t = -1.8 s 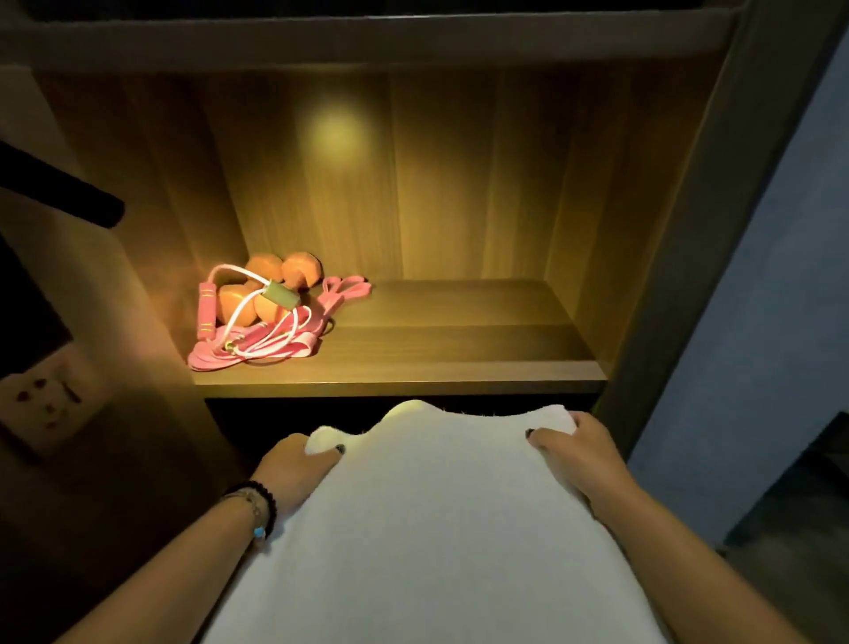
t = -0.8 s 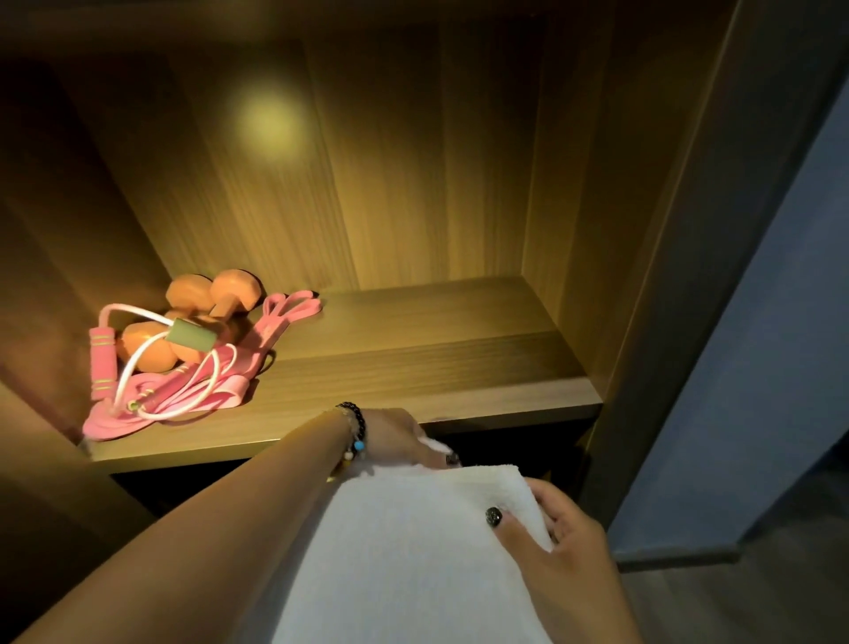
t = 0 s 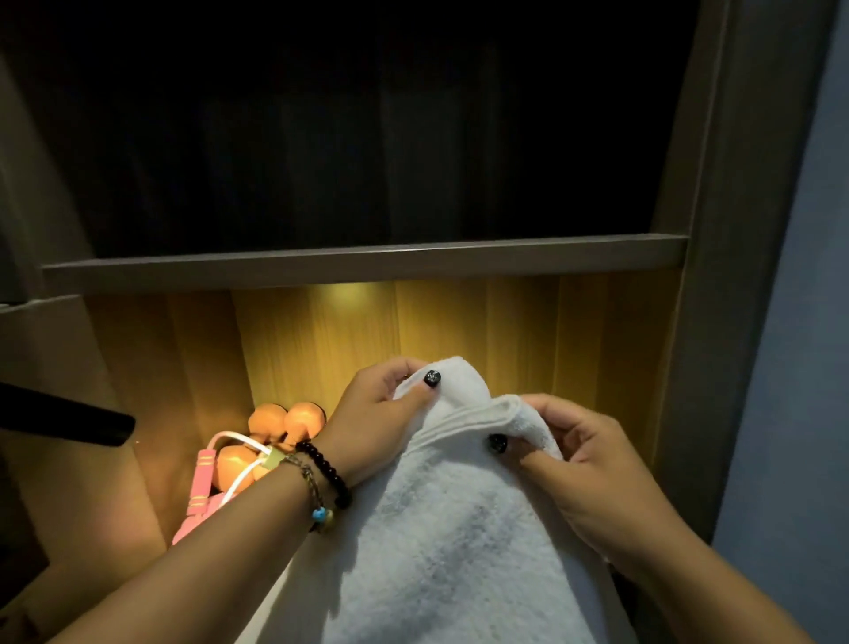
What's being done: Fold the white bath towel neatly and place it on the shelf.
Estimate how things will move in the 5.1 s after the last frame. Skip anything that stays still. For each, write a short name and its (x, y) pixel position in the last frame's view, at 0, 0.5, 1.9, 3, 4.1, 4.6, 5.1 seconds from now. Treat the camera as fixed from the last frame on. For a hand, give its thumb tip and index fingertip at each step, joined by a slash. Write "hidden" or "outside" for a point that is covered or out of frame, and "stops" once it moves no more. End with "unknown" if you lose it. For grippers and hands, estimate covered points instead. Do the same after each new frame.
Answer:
white towel: (451, 524) (484, 543) (425, 599) (468, 493) (486, 538) (521, 477) (632, 588)
left hand: (437, 377)/(447, 385) (446, 415)/(458, 411) (383, 449)/(393, 406) (364, 358)/(367, 363) (309, 349)/(312, 366) unknown
right hand: (490, 449)/(480, 425) (499, 439)/(489, 419) (562, 624)/(558, 586) (561, 392)/(588, 383) (601, 360)/(620, 293) (739, 364)/(717, 304) outside

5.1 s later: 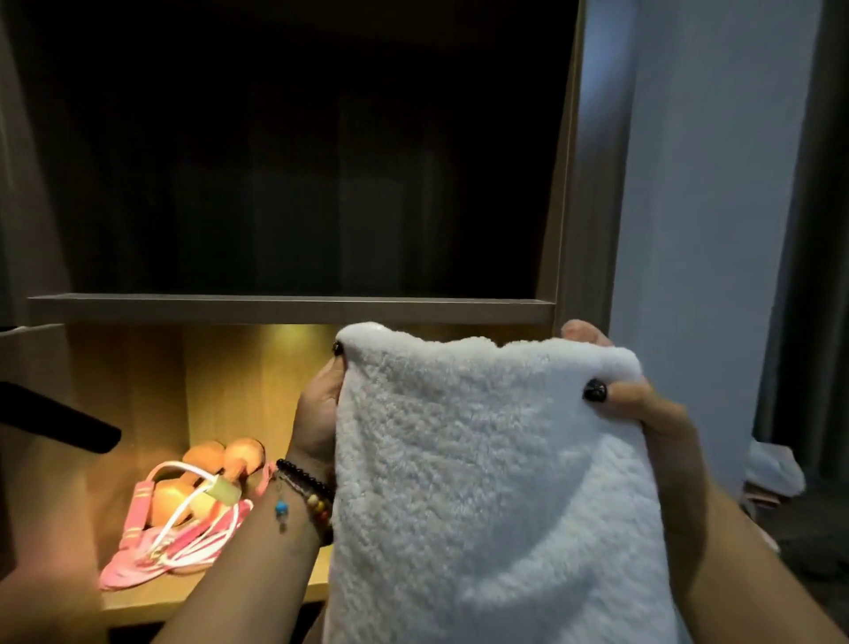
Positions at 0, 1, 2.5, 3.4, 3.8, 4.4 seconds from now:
white towel: (491, 491) (453, 535) (458, 556) outside outside outside
left hand: (355, 360)/(388, 362) (406, 399)/(380, 388) (457, 466)/(468, 449) (334, 551)/(343, 542) (311, 578)/(290, 587) (344, 614)/(351, 598)
right hand: (584, 394)/(562, 349) (489, 407)/(474, 402) (516, 497)/(527, 446) (438, 476)/(418, 437) (395, 526)/(384, 498) outside/(397, 609)

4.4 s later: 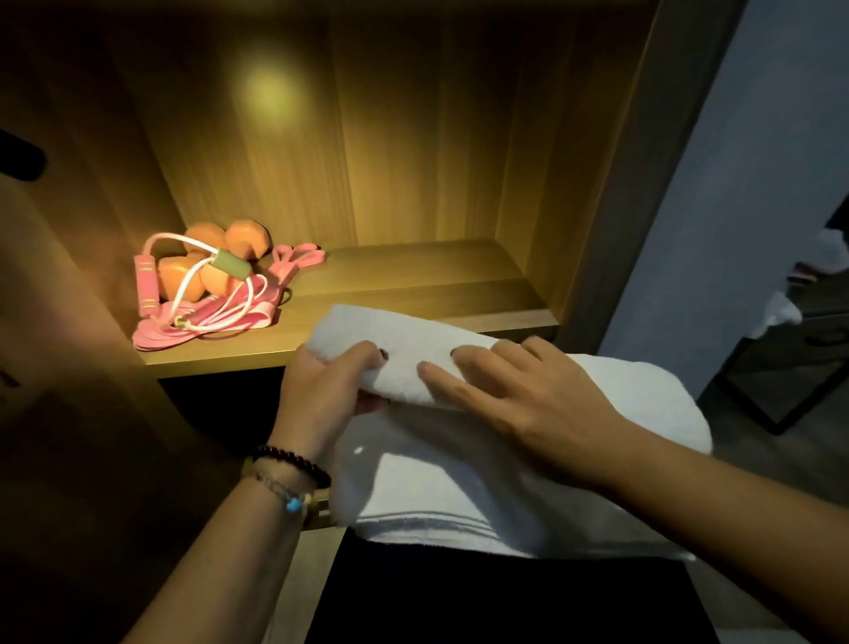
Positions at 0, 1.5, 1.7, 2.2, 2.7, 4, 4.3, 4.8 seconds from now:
white towel: (497, 451) (510, 478) (517, 495) (479, 402) (448, 285) (476, 276) (476, 276) (482, 252)
left hand: (377, 356)/(383, 342) (438, 442)/(398, 383) (425, 452)/(395, 391) (428, 340)/(345, 332) (407, 258)/(430, 263) (453, 248)/(456, 247) (457, 256)/(444, 250) (480, 288)/(463, 270)
right hand: (476, 396)/(436, 349) (472, 417)/(466, 404) (488, 436)/(463, 436) (499, 368)/(477, 340) (480, 250)/(460, 237) (483, 262)/(481, 238) (484, 263)/(484, 236) (501, 294)/(508, 277)

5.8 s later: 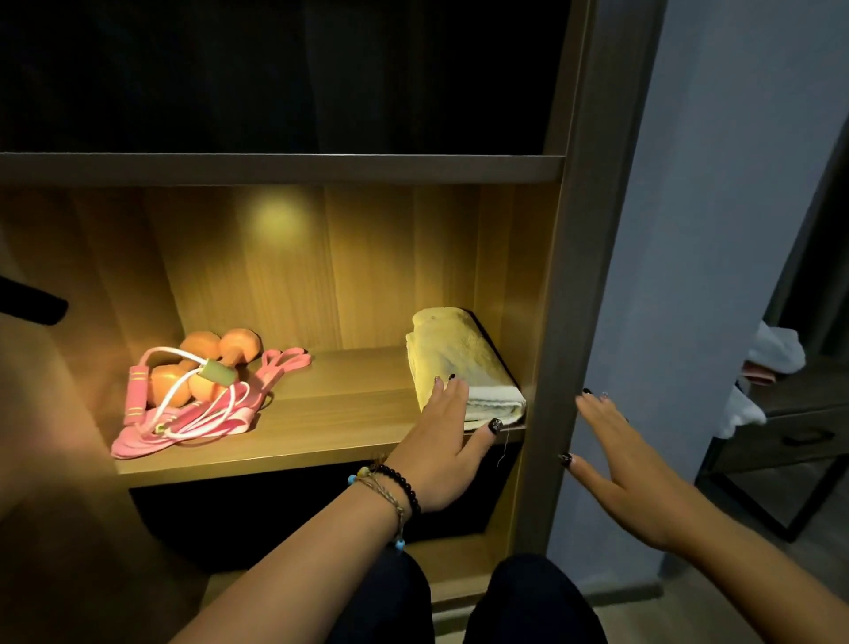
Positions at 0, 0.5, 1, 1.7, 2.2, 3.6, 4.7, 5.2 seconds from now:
large white bath towel with gold lettering: (772, 353) (772, 353) (772, 353) (772, 353) (772, 353) (772, 353) outside (816, 188)
left hand: (492, 422)/(466, 372) (607, 409)/(601, 361) (672, 314)/(668, 272) (810, 259)/(785, 220) outside/(840, 261) (792, 340)/(798, 355) (831, 98)/(836, 91) outside
right hand: (563, 455)/(576, 389) (624, 431)/(636, 389) (734, 313)/(744, 291) outside outside outside/(840, 330) outside/(839, 133) outside

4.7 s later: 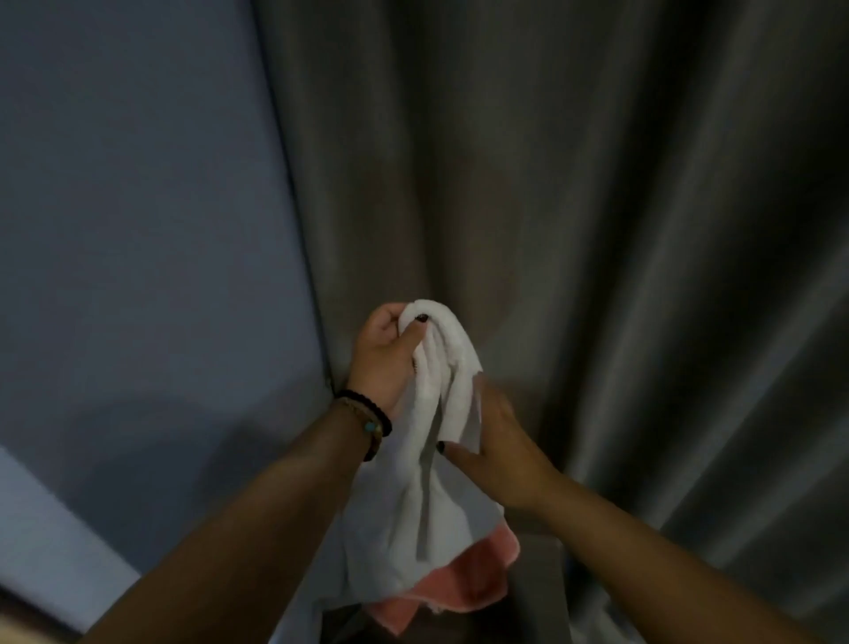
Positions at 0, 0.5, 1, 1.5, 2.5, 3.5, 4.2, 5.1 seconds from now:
large white bath towel with gold lettering: (418, 478) (410, 449) (337, 410) (371, 587) outside outside outside outside
left hand: (421, 321)/(422, 315) (391, 289)/(351, 249) (431, 527)/(333, 486) (261, 551)/(280, 559) outside outside/(8, 637) outside outside
right hand: (435, 439)/(471, 366) (435, 306)/(429, 304) (363, 286)/(352, 265) (353, 394)/(344, 371) (214, 498)/(237, 517) outside outside (225, 507)/(248, 512)

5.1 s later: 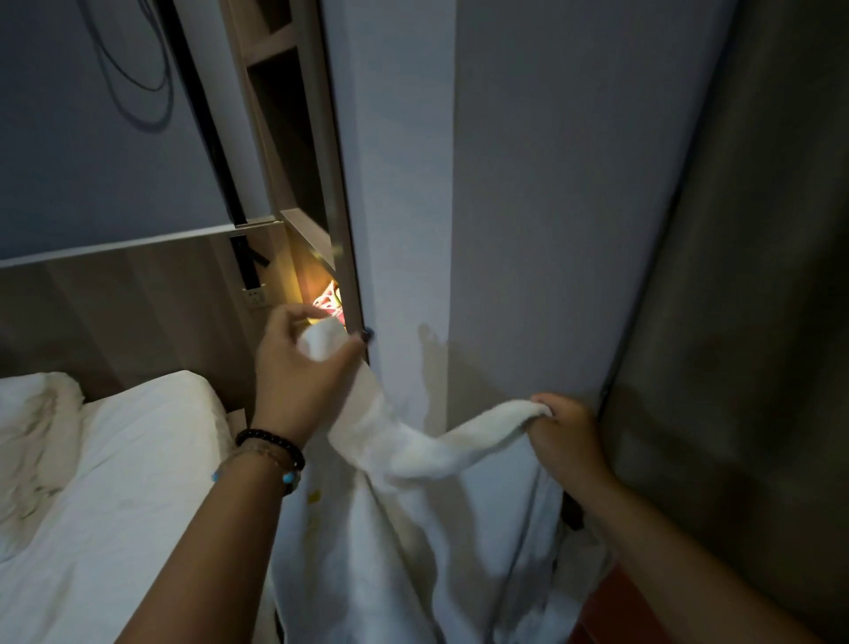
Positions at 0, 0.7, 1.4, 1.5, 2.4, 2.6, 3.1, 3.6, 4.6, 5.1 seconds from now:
large white bath towel with gold lettering: (418, 518) (375, 453) (297, 406) (300, 398) (305, 314) (288, 288) (289, 267) (295, 256) (256, 333) (222, 354)
left hand: (365, 333)/(333, 313) (340, 348)/(340, 348) (287, 356)/(243, 311) (295, 350)/(259, 311) (287, 272)/(285, 274) (274, 253)/(277, 260) (279, 241)/(279, 245) (303, 231)/(302, 233) (278, 301)/(275, 301) (252, 313)/(248, 311)
right hand: (526, 417)/(541, 429) (393, 385)/(394, 383) (288, 311)/(282, 321) (274, 305)/(270, 314) (333, 288)/(332, 293) (313, 255)/(310, 258) (295, 243)/(294, 250) (304, 243)/(300, 252) (271, 311)/(256, 320) (206, 324)/(224, 330)

